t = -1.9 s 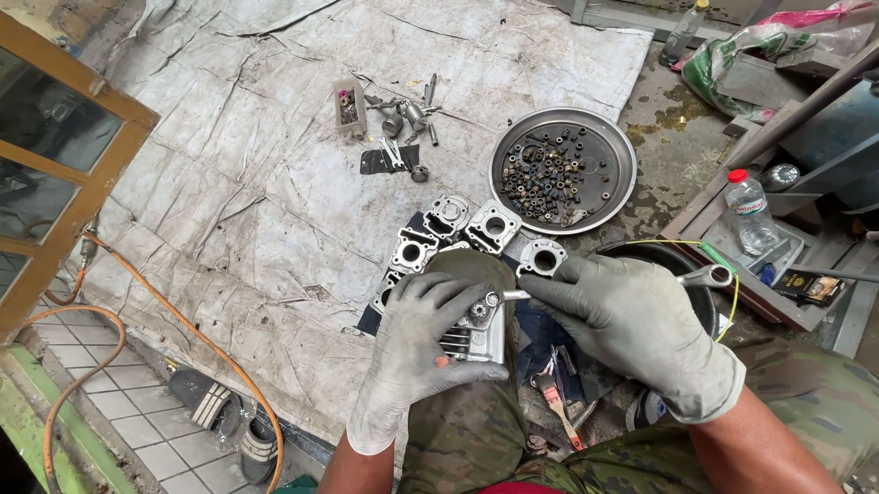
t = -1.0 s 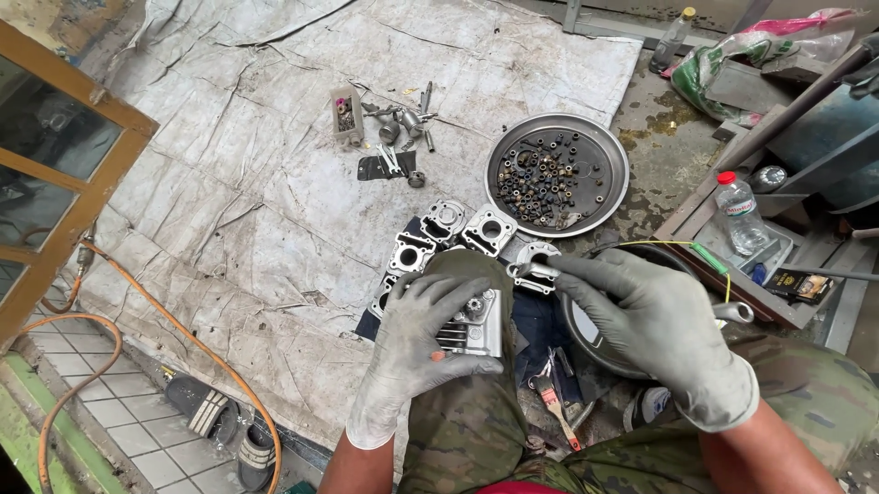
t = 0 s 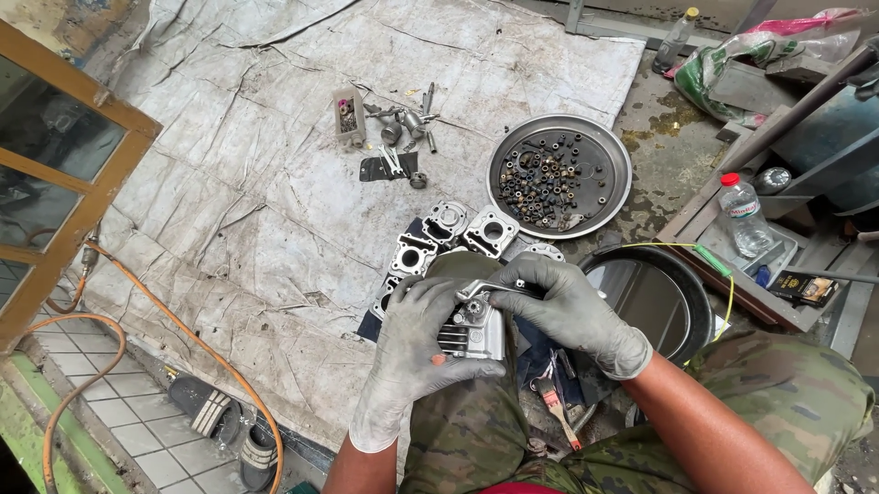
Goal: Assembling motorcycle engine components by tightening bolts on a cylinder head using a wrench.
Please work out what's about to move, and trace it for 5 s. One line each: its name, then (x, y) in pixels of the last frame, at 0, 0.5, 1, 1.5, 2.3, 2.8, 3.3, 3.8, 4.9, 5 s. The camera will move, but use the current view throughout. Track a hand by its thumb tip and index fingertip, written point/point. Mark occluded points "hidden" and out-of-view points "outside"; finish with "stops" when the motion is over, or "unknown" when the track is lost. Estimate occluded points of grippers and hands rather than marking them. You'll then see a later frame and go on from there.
silver ring wrench: (529, 294) (590, 290) (596, 290) (617, 293) (596, 292) (596, 292) (596, 301) (600, 287) (575, 287) (571, 287)
left hand: (503, 384)/(474, 291) (500, 380)/(482, 275) (500, 378)/(493, 288) (499, 383)/(482, 290) (501, 373)/(484, 281) (496, 376)/(481, 286) (499, 380)/(485, 288) (493, 379)/(476, 285) (494, 386)/(469, 287) (496, 388)/(470, 288)
right hand: (499, 301)/(492, 283) (542, 298)/(525, 283) (541, 299)/(520, 285) (557, 294)/(545, 279) (529, 293)/(523, 287) (538, 293)/(527, 279) (533, 304)/(519, 293) (542, 283)/(534, 255) (528, 301)/(518, 290) (525, 306)/(514, 294)

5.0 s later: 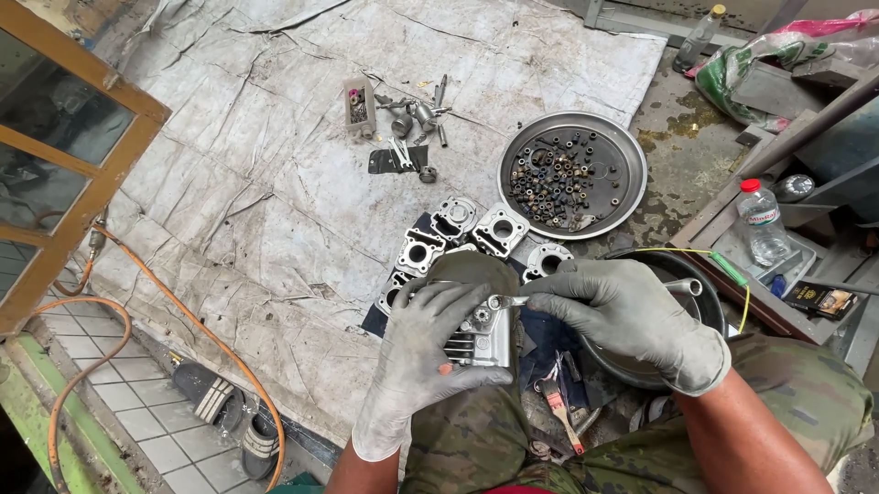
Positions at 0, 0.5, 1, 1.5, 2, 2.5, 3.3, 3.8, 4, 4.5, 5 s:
silver ring wrench: (593, 294) (601, 283) (572, 312) (581, 285) (574, 261) (578, 305) (578, 280) (574, 274) (557, 254) (530, 235) (524, 238)
finned aluminium cylinder head: (472, 332) (469, 334) (455, 329) (457, 336) (455, 331) (453, 331) (453, 337) (450, 337) (451, 340) (452, 346) (445, 347)
left hand: (511, 393)/(487, 290) (512, 392)/(492, 289) (492, 389)/(467, 292) (497, 394)/(472, 297) (499, 383)/(469, 291) (494, 386)/(467, 291) (495, 388)/(470, 295) (484, 392)/(471, 307) (483, 394)/(471, 309) (480, 397)/(475, 316) (478, 397)/(471, 318)
right hand: (545, 310)/(533, 297) (531, 307)/(528, 295) (537, 312)/(527, 295) (507, 312)/(514, 300) (488, 301)/(500, 294) (529, 300)/(520, 294) (494, 308)/(505, 305) (489, 314)/(506, 303) (485, 312)/(501, 294) (488, 313)/(499, 287) (483, 305)/(483, 293)

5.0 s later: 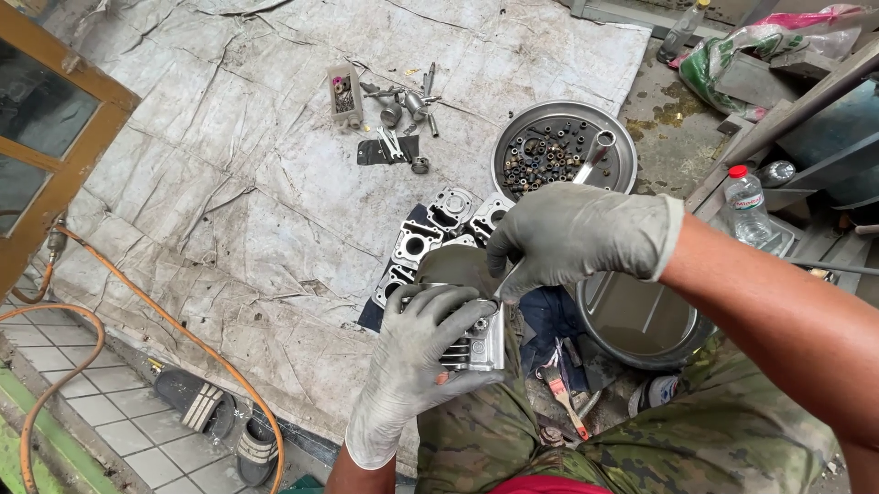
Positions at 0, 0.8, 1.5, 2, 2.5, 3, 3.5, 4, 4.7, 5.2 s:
silver ring wrench: (549, 222) (535, 220) (592, 332) (592, 258) (564, 234) (532, 224) (587, 272) (588, 310) (586, 314) (620, 273)
left hand: (504, 385)/(495, 306) (503, 390)/(479, 297) (501, 379)/(469, 290) (503, 382)/(469, 293) (500, 382)/(471, 298) (497, 389)/(479, 305) (501, 387)/(481, 301) (499, 382)/(474, 296) (504, 381)/(472, 293) (481, 385)/(471, 285)
right hand: (509, 292)/(505, 280) (517, 270)/(502, 262) (550, 327)/(537, 307) (543, 282)/(539, 270) (517, 285)/(526, 267) (506, 282)/(511, 258) (533, 299)/(553, 294) (529, 313)/(530, 317) (523, 315)/(526, 315) (583, 290)/(559, 268)

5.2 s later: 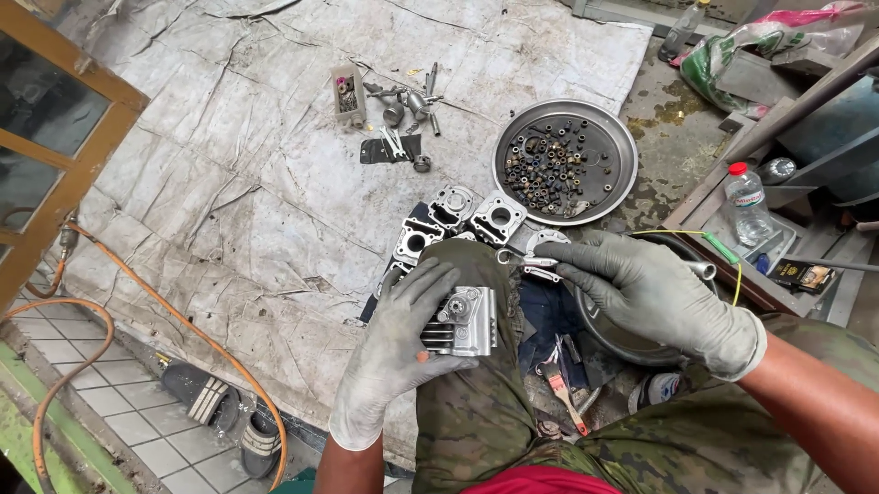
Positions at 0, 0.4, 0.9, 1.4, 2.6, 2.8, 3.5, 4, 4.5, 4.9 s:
silver ring wrench: (604, 263) (580, 271) (572, 252) (554, 236) (568, 245) (562, 243) (583, 274) (548, 230) (572, 283) (577, 299)
right hand: (569, 281)/(545, 260) (533, 297)/(528, 283) (525, 287)/(525, 275) (508, 275)/(508, 269) (517, 284)/(533, 278) (515, 275)/(524, 277) (540, 300)/(532, 290) (500, 279)/(543, 274) (506, 298)/(512, 301) (546, 294)/(535, 295)

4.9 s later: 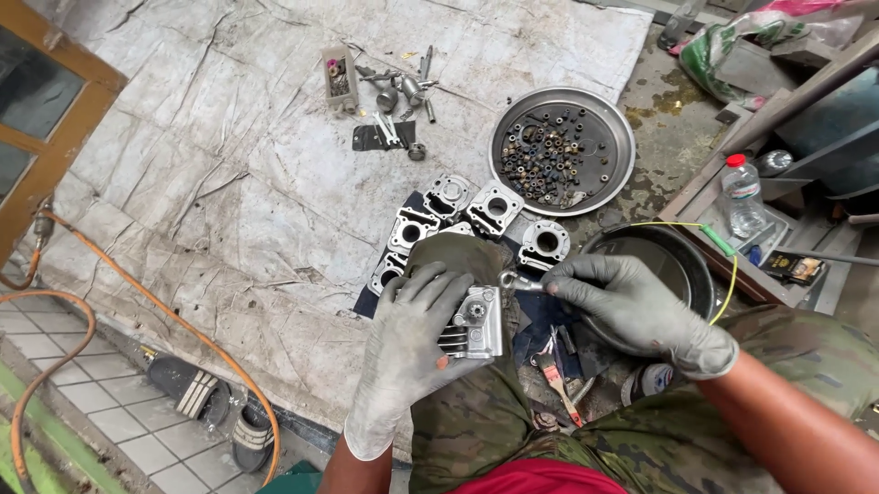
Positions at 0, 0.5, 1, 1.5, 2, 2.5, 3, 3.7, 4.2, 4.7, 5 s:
silver ring wrench: (588, 296) (584, 248) (580, 247) (587, 301) (591, 260) (586, 256) (558, 323) (592, 266) (600, 270) (572, 243) (591, 273)
right hand: (556, 290)/(544, 291) (532, 286)/(539, 276) (526, 275)/(525, 276) (554, 299)/(541, 297) (526, 293)/(527, 280) (514, 288)/(518, 281) (530, 313)/(516, 311) (529, 292)/(528, 290) (524, 289)/(523, 290) (515, 286)/(517, 282) (515, 290)/(516, 288)

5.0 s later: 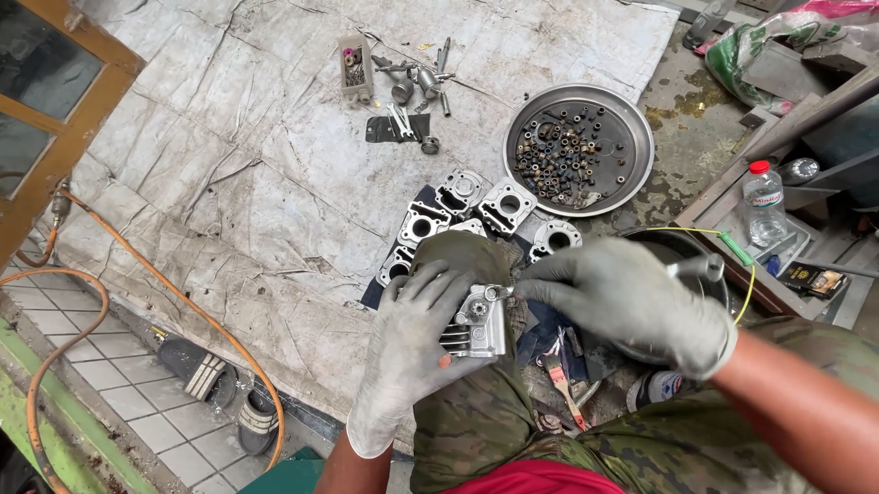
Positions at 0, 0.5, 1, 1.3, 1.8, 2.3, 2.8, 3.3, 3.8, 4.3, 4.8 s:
silver ring wrench: (604, 279) (615, 293) (600, 249) (617, 291) (627, 295) (626, 288) (592, 251) (617, 269) (678, 281) (620, 273) (611, 276)
finned aluminium cylinder head: (470, 322) (480, 323) (475, 324) (475, 327) (484, 324) (484, 323) (472, 323) (478, 318) (482, 323) (481, 330) (480, 337)
left hand: (491, 364)/(475, 278) (495, 366)/(487, 282) (486, 366)/(484, 282) (489, 365)/(488, 284) (492, 370)/(499, 284) (495, 368)/(496, 281) (485, 363)/(485, 282) (490, 364)/(493, 277) (497, 369)/(497, 283) (492, 373)/(499, 293) (491, 379)/(498, 301)
right hand: (526, 293)/(527, 291) (557, 297)/(549, 293) (530, 289)/(546, 289) (535, 304)/(537, 304) (561, 308)/(553, 299) (554, 308)/(550, 298) (520, 292)/(519, 290) (534, 297)/(533, 287) (590, 303)/(581, 287) (539, 312)/(545, 309) (528, 320)/(547, 318)

